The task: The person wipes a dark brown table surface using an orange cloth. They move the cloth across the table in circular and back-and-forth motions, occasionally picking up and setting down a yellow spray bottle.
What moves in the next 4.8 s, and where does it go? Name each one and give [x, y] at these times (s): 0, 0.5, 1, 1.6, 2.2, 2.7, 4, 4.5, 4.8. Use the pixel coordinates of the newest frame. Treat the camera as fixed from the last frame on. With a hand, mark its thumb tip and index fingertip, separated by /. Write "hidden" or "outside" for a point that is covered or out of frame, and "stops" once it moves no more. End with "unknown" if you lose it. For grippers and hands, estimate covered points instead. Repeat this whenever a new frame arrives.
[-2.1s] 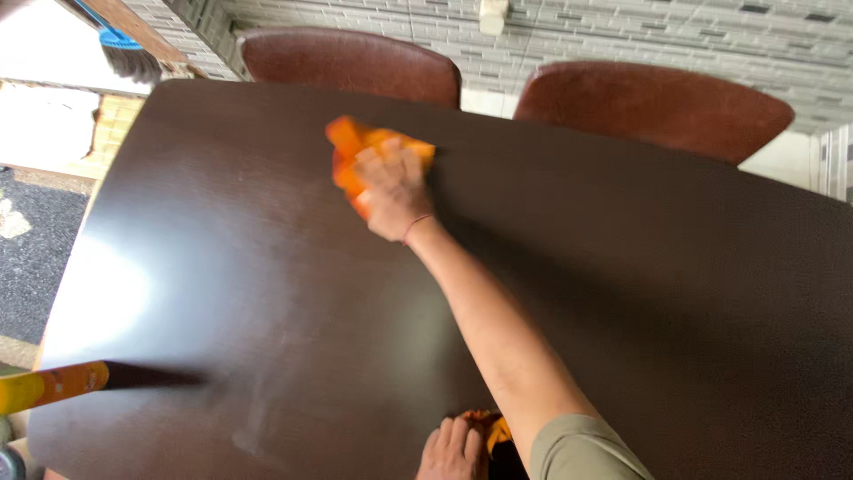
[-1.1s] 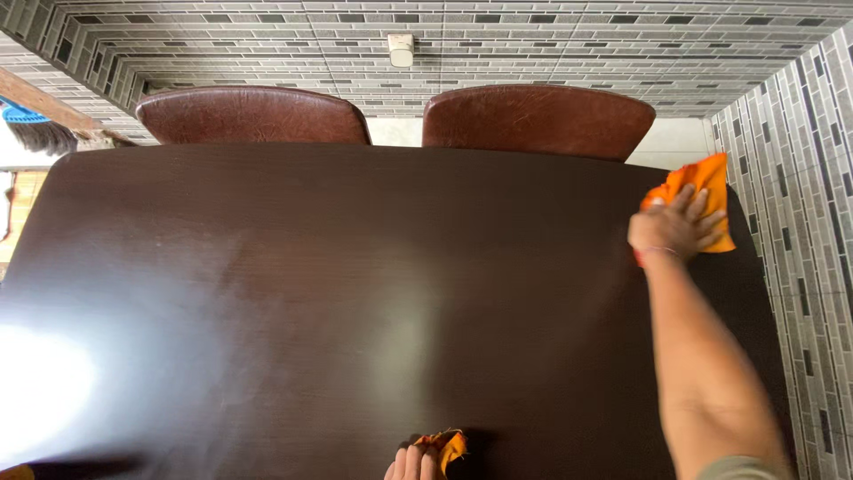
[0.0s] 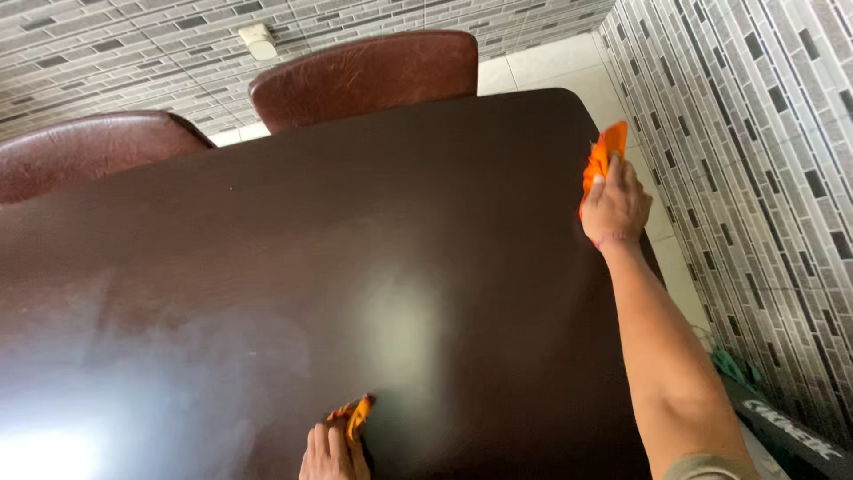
flat bright orange cloth: [604, 163] [683, 374] outside [314, 423] [624, 453] outside outside [384, 366] outside
crumpled darker orange cloth: [353, 419] [355, 430] outside outside outside outside outside outside outside
left hand: [354, 427]/[345, 417] [352, 444]/[347, 431] outside outside outside outside outside outside outside
right hand: [599, 180]/[619, 154] [672, 383]/[711, 364] outside [301, 466]/[302, 424] [550, 435]/[568, 406] outside outside [365, 428]/[361, 381] outside

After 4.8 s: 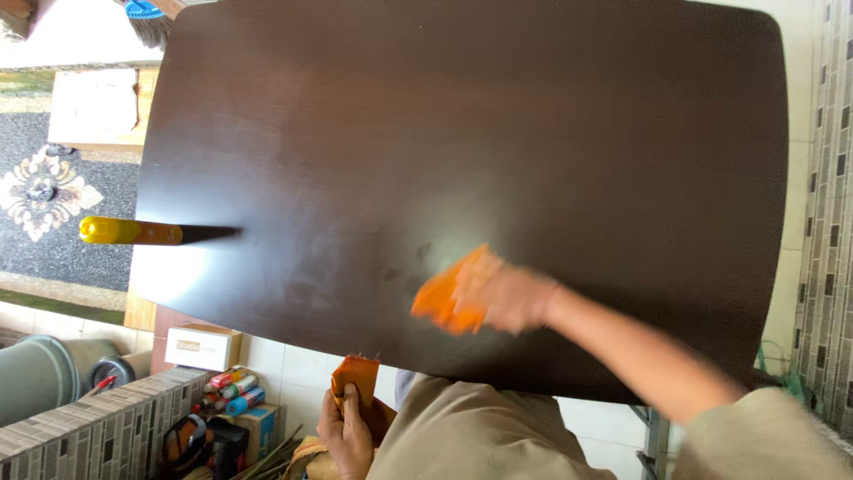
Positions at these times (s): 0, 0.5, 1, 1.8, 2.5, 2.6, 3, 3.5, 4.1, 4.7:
flat bright orange cloth: [453, 293] [368, 328] [408, 232] [417, 313] [423, 182] [433, 169] [385, 239] [368, 268] [382, 242] [375, 317]
crumpled darker orange cloth: [359, 391] [350, 407] [347, 432] [344, 423] [341, 433] [340, 437] [338, 436] [340, 444] [339, 444] [332, 455]
left hand: [347, 386]/[353, 387] [343, 406]/[347, 403] [336, 430]/[335, 419] [331, 417]/[334, 410] [328, 428]/[328, 420] [328, 434]/[328, 425] [325, 435]/[323, 426] [326, 441]/[324, 430] [326, 442]/[324, 432] [319, 453]/[316, 442]
right hand: [491, 321]/[464, 308] [386, 353]/[365, 325] [413, 272]/[406, 232] [451, 309]/[430, 296] [432, 208]/[412, 193] [429, 201]/[422, 167] [408, 262]/[409, 252] [399, 283]/[378, 272] [407, 262]/[387, 253] [392, 294]/[365, 286]

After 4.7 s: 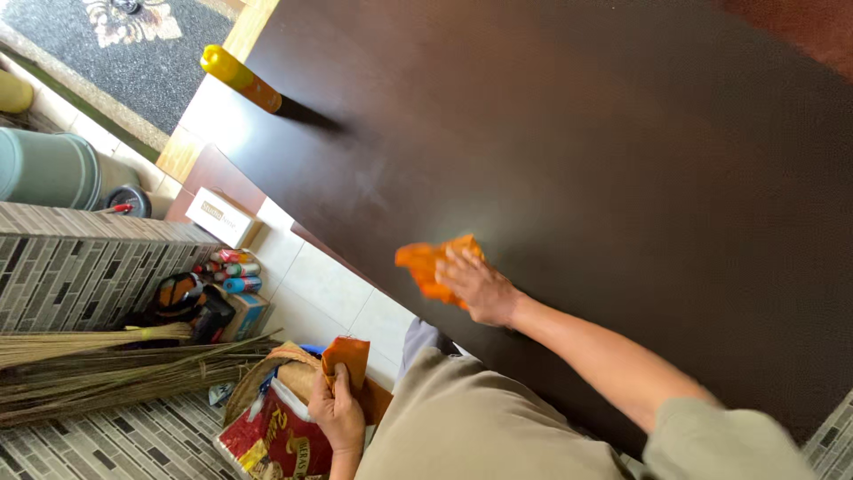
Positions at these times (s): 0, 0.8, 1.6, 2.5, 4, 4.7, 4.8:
flat bright orange cloth: [439, 268] [689, 275] [769, 425] [446, 317] [466, 316] [419, 287] [495, 212]
crumpled darker orange cloth: [352, 373] [382, 343] [446, 313] [373, 322] [338, 350] stops
left hand: [342, 366]/[341, 355] [372, 333]/[376, 335] [444, 299]/[439, 306] [365, 315]/[367, 315] [328, 337]/[332, 340] [324, 336]/[327, 331] [321, 336]/[324, 334]
right hand: [464, 254]/[443, 235] [664, 300]/[689, 276] [737, 412]/[792, 412] [453, 349]/[438, 325] [479, 331]/[460, 309] [436, 310]/[405, 296] [493, 248]/[488, 229]

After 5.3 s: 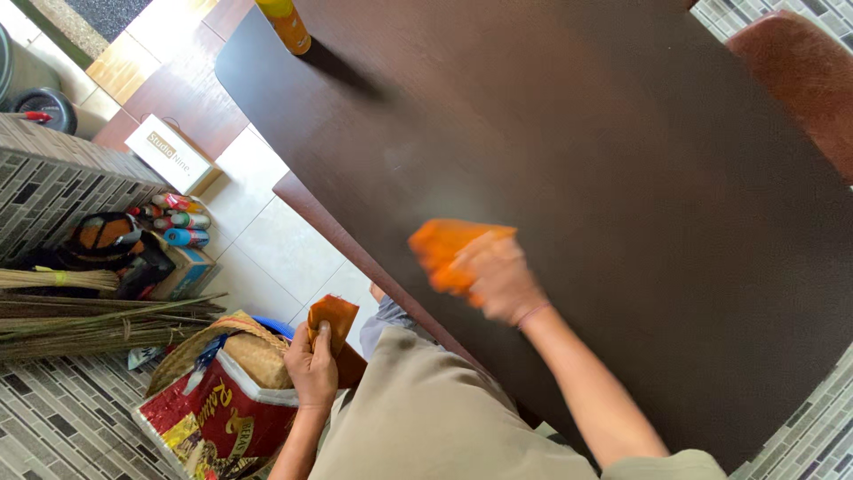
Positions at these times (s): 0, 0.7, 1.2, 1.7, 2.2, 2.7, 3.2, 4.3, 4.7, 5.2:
flat bright orange cloth: [458, 257] [554, 204] [422, 236] [525, 290] stops
crumpled darker orange cloth: [335, 335] [332, 334] [363, 301] [523, 233] [594, 155] [588, 154] [586, 147] [573, 123] [567, 136] [566, 142]
left hand: [323, 324]/[324, 315] [322, 324]/[324, 320] [354, 290]/[356, 284] [517, 235]/[523, 234] [486, 208]/[479, 182] [492, 204]/[475, 182] stops
right hand: [474, 296]/[463, 275] [552, 239]/[550, 218] [445, 265]/[431, 234] [524, 264]/[528, 248] [587, 195]/[593, 167] [581, 175]/[579, 146] [575, 164]/[570, 140] [579, 126]/[579, 126] [573, 133]/[570, 133] [573, 135]/[572, 134]

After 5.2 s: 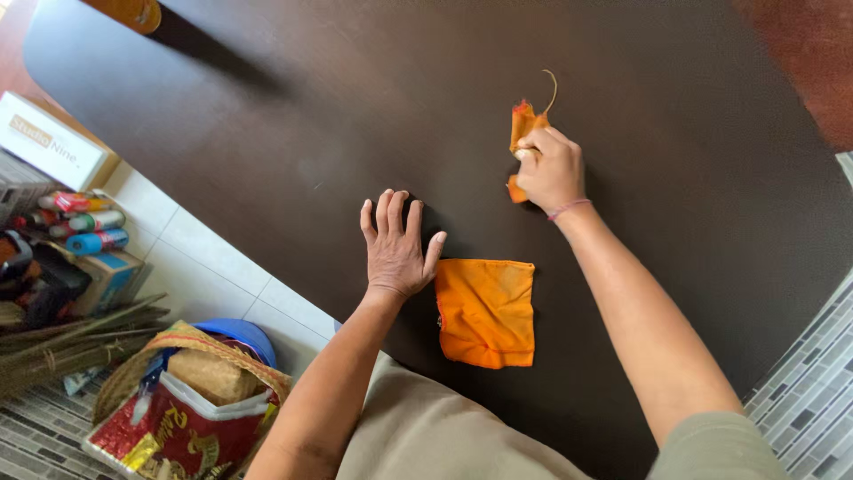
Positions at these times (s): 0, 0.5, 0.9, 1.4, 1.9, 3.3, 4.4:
flat bright orange cloth: [486, 312] [486, 312] [486, 312] [486, 312] [486, 312] [574, 150] [556, 175]
crumpled darker orange cloth: [526, 141] [556, 107] [523, 138] [560, 118] [452, 175] [424, 199] [421, 197]
left hand: [442, 232]/[417, 202] [442, 233]/[415, 203] [442, 234]/[417, 204] [442, 232]/[415, 202] [445, 240]/[414, 191] [424, 224]/[414, 196] [424, 223]/[415, 194]
right hand: [535, 133]/[534, 132] [552, 128]/[549, 130] [538, 134]/[533, 140] [553, 136]/[551, 136] [463, 177]/[458, 172] [540, 111]/[601, 79] [530, 156]/[528, 124]

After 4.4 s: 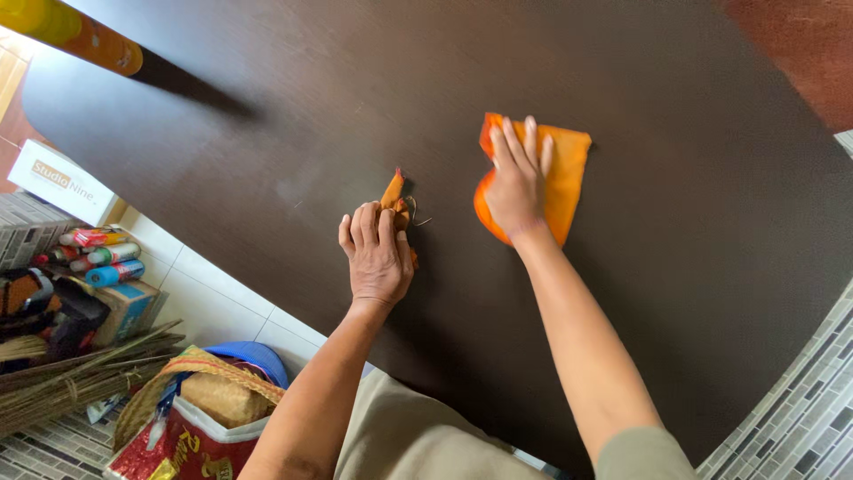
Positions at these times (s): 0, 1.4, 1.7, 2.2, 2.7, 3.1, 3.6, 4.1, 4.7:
flat bright orange cloth: [536, 179] [474, 266] [698, 384] [686, 253] [458, 186] [684, 212] [762, 367] [646, 476] [351, 342]
crumpled darker orange cloth: [397, 211] [398, 207] [406, 214] [401, 211] [401, 221] [404, 212] [398, 211] [406, 218] [275, 358]
left hand: [403, 236]/[390, 208] [404, 233]/[393, 206] [409, 237]/[396, 210] [407, 236]/[392, 209] [409, 233]/[396, 207] [407, 234]/[395, 207] [402, 233]/[384, 203] [402, 238]/[391, 217] [281, 337]/[283, 309]
right hand: [503, 162]/[497, 131] [435, 267]/[431, 231] [694, 343]/[732, 334] [693, 205]/[741, 215] [400, 199]/[390, 160] [640, 187]/[674, 153] [760, 329]/[802, 329] [661, 444]/[696, 461] [311, 331]/[307, 305]

